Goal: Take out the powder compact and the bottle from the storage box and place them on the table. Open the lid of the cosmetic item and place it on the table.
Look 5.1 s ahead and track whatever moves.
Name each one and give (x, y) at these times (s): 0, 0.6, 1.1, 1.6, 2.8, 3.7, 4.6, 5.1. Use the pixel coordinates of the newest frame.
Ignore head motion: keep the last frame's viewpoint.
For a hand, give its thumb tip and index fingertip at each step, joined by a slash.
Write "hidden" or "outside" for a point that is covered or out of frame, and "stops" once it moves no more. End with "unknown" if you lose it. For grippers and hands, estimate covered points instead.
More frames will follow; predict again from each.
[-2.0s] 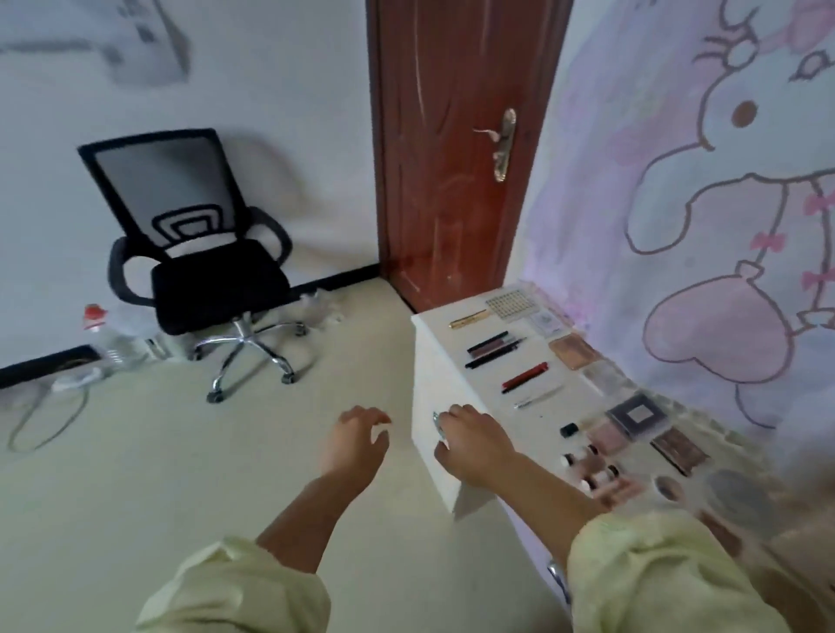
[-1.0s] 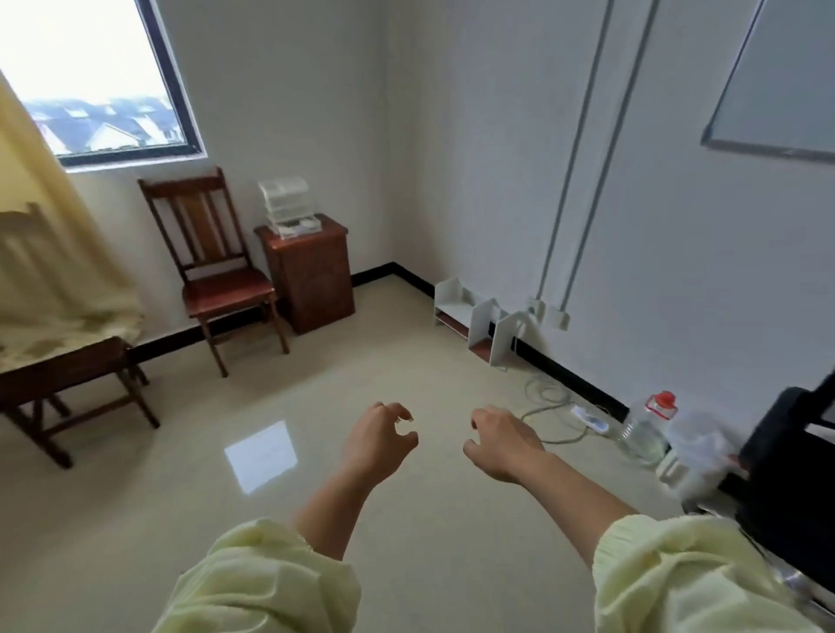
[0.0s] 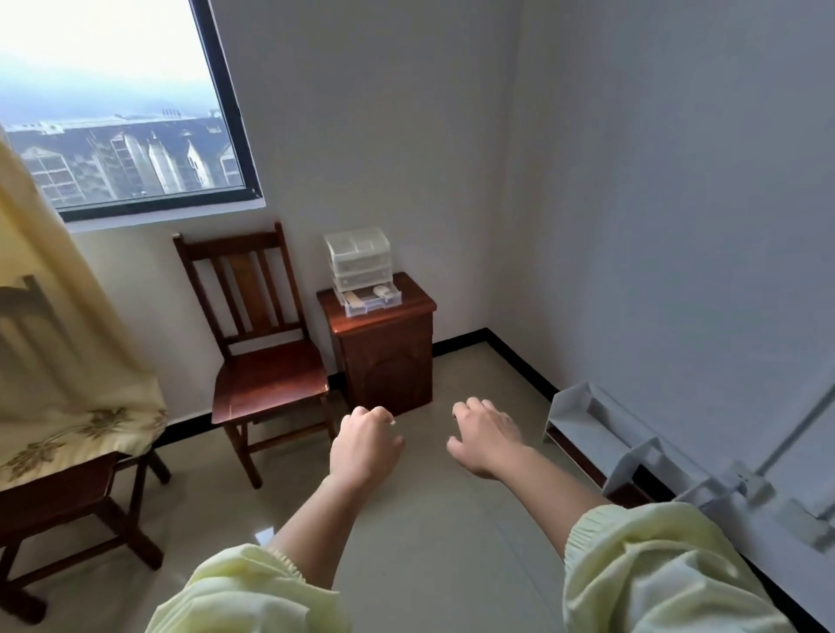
peach cosmetic tube: (354, 301) (354, 301) (354, 301) (358, 301) (365, 301) (369, 302) (366, 281) (404, 238)
white oval bottle: (382, 291) (382, 291) (382, 291) (381, 291) (380, 290) (392, 280) (397, 266) (430, 229)
shiny metallic cap: hidden (390, 295) (390, 295) hidden (380, 288) (390, 280) (392, 267) (419, 234)
small peach tube cap: hidden hidden hidden hidden (366, 290) (371, 289) (368, 264) (406, 219)
clear plastic drawer: (372, 300) (372, 300) (372, 300) (372, 300) (372, 300) (367, 284) (362, 273) (362, 273)
left hand: (393, 432)/(391, 414) (369, 289)/(367, 287) (353, 273)/(352, 276) (361, 291)/(352, 293) (364, 290)/(362, 297) (368, 292)/(368, 295) (368, 268)/(370, 272) (400, 229)/(404, 229)
right hand: (450, 431)/(458, 417) (402, 286)/(403, 282) (379, 272)/(381, 271) (375, 284)/(381, 281) (373, 286)/(377, 286) (383, 274)/(382, 280) (387, 263)/(388, 264) (411, 225)/(419, 227)

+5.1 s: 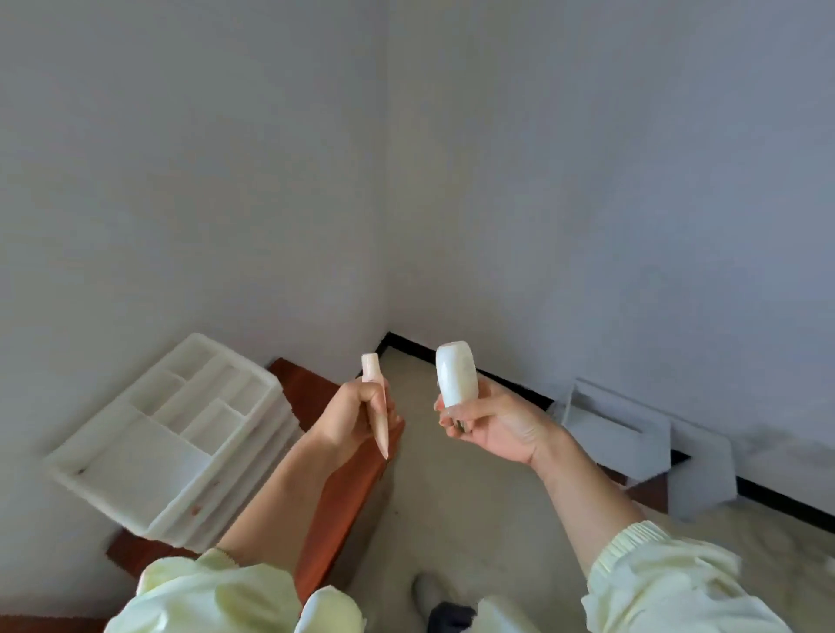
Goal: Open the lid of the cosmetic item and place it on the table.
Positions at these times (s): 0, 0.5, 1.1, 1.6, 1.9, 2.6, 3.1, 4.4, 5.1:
peach cosmetic tube: (377, 409) (791, 568) hidden hidden hidden hidden hidden hidden hidden
white oval bottle: (457, 373) outside hidden hidden hidden hidden hidden hidden hidden
shiny metallic cap: (463, 423) outside hidden hidden hidden hidden hidden hidden hidden
small peach tube cap: (370, 365) (786, 494) hidden hidden hidden hidden hidden hidden hidden
left hand: (379, 413)/(380, 398) (810, 573)/(790, 543) unknown
right hand: (447, 422)/(440, 392) outside unknown

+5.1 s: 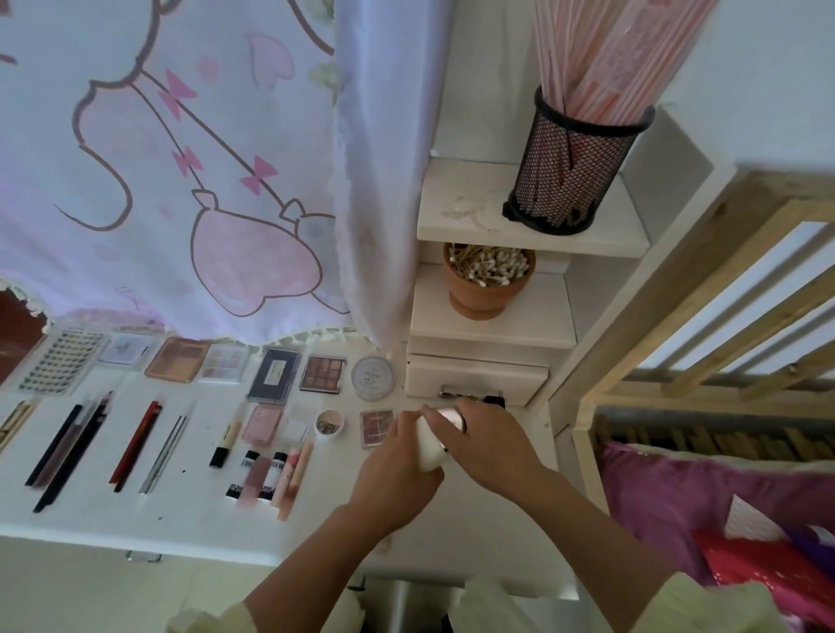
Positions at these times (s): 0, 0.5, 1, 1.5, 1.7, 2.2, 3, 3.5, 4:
white oval bottle: (431, 441) (422, 439) (411, 451) (409, 431) (403, 428) (401, 422) (401, 434) (411, 451) (484, 490)
shiny metallic cap: (451, 426) (448, 426) (431, 436) (432, 422) (424, 419) (424, 414) (424, 422) (473, 412) (521, 488)
left hand: (442, 463)/(426, 414) (427, 472)/(425, 419) (411, 488)/(436, 440) (406, 461)/(411, 417) (405, 459)/(408, 413) (399, 447)/(397, 406) (405, 463)/(398, 423) (436, 483)/(423, 450) (506, 520)/(489, 478)
right hand: (427, 407)/(451, 432) (418, 409)/(447, 431) (417, 446)/(427, 427) (419, 416)/(423, 397) (417, 393)/(432, 403) (414, 415)/(425, 396) (416, 426)/(417, 400) (466, 422)/(468, 398) (513, 487)/(525, 488)

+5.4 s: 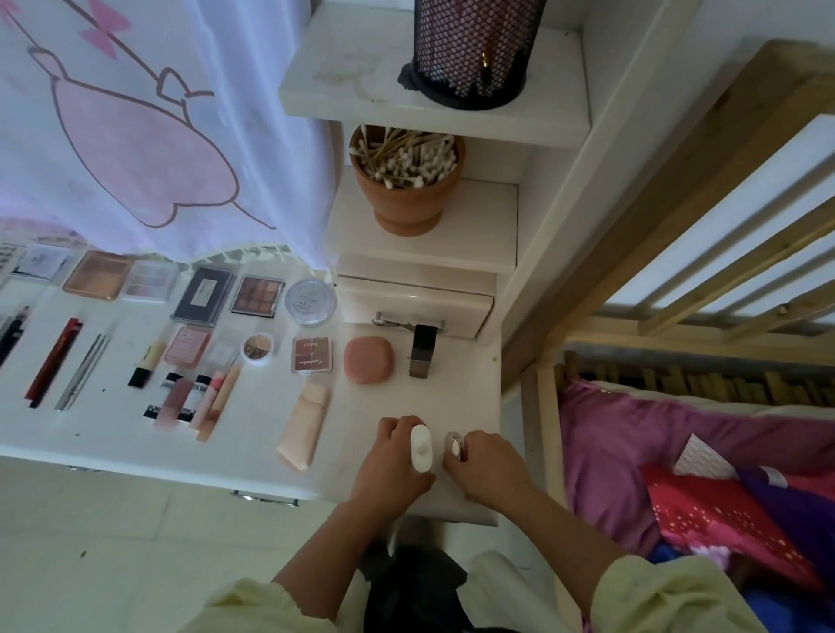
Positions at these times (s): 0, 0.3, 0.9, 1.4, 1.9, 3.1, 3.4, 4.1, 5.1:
brown foundation bottle: (420, 359) (420, 359) (412, 362) (421, 352) (390, 382) (368, 399) (373, 400) (374, 403) (436, 376)
black square cap: (424, 337) (424, 337) (426, 340) (454, 335) (426, 333) (407, 336) (413, 339) (441, 328) (479, 392)
left hand: (438, 473)/(425, 425) (395, 469)/(406, 420) (426, 363)/(416, 345) (438, 362)/(417, 352) (411, 359)/(409, 365) (400, 328)/(409, 376) (393, 336)/(422, 379) (397, 361)/(415, 375) (449, 399)/(454, 367)
right hand: (445, 447)/(459, 460) (463, 419)/(482, 433) (402, 330)/(415, 323) (460, 316)/(452, 319) (424, 308)/(417, 325) (408, 299)/(394, 329) (414, 308)/(402, 332) (439, 294)/(433, 320) (459, 397)/(475, 391)

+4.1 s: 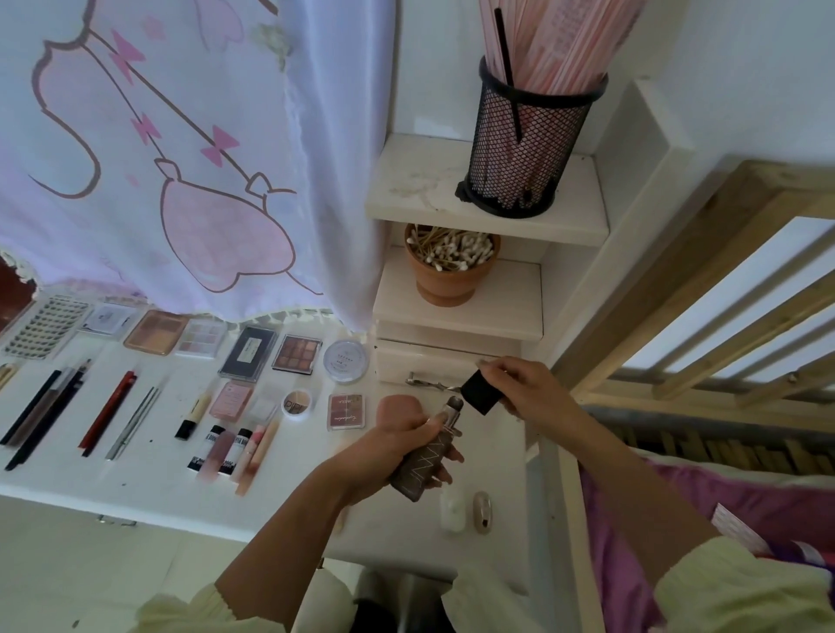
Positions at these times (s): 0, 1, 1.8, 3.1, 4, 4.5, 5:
peach cosmetic tube: (342, 518) (342, 518) (342, 518) (329, 484) (299, 451) (285, 450) (305, 449)
brown foundation bottle: (423, 459) (470, 436) (460, 443) (453, 448) stops
black square cap: (481, 390) (509, 452) (496, 455) stops
small peach tube cap: (352, 448) (352, 448) (352, 448) (345, 458) (337, 429) (332, 431) (346, 428)
left hand: (444, 420)/(456, 433) (482, 458)/(485, 427) (465, 466)/(469, 436) (348, 502)/(325, 477) (332, 463)/(332, 462) (326, 455)/(324, 448) (335, 456)/(331, 452)
right hand: (479, 360)/(473, 382) (490, 456)/(504, 451) (491, 465)/(490, 443) (333, 445)/(361, 448) (327, 411)/(354, 434) (321, 395)/(330, 430) (346, 438)/(343, 413)

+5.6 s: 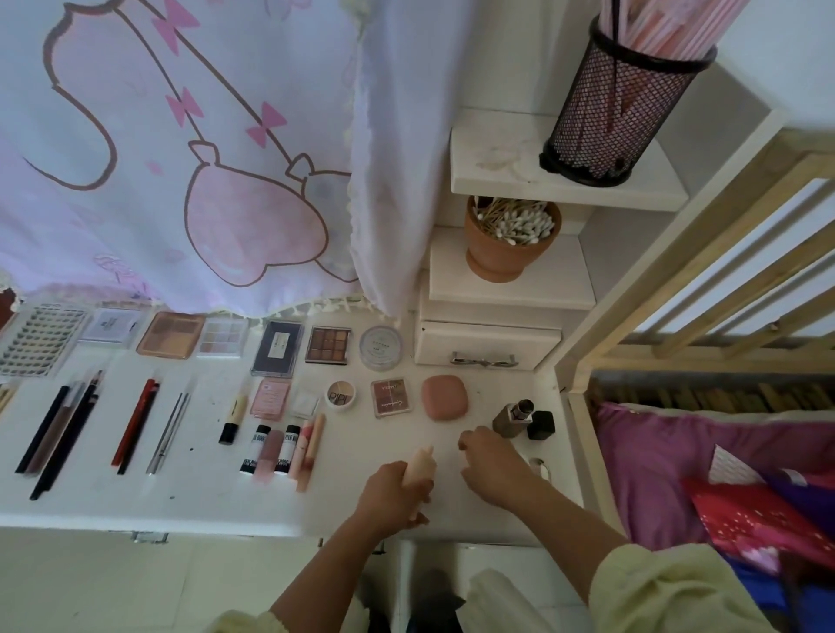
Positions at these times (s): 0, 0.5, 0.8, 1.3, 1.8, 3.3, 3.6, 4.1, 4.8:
peach cosmetic tube: (417, 472) (432, 475) (435, 483) (443, 483) (440, 491) stops
pink rounded powder compact: (444, 397) (444, 397) (444, 397) (444, 397) (441, 398) (406, 402) (406, 397) (413, 400) (414, 399)
small peach tube cap: (465, 450) hidden hidden hidden (472, 475) stops
left hand: (429, 478)/(423, 480) (443, 471)/(424, 472) (440, 474)/(416, 483) (445, 478)/(424, 483) (410, 441)/(403, 445) (395, 371)/(428, 410) (396, 369)/(429, 403) (403, 373)/(432, 397) (401, 373)/(433, 395)
right hand: (470, 464)/(460, 444) (475, 471)/(466, 452) (479, 469)/(470, 456) (478, 469)/(472, 459) (459, 417)/(443, 376) (411, 410)/(413, 366) (410, 420)/(396, 372) (415, 426)/(394, 392) (419, 425)/(393, 389)

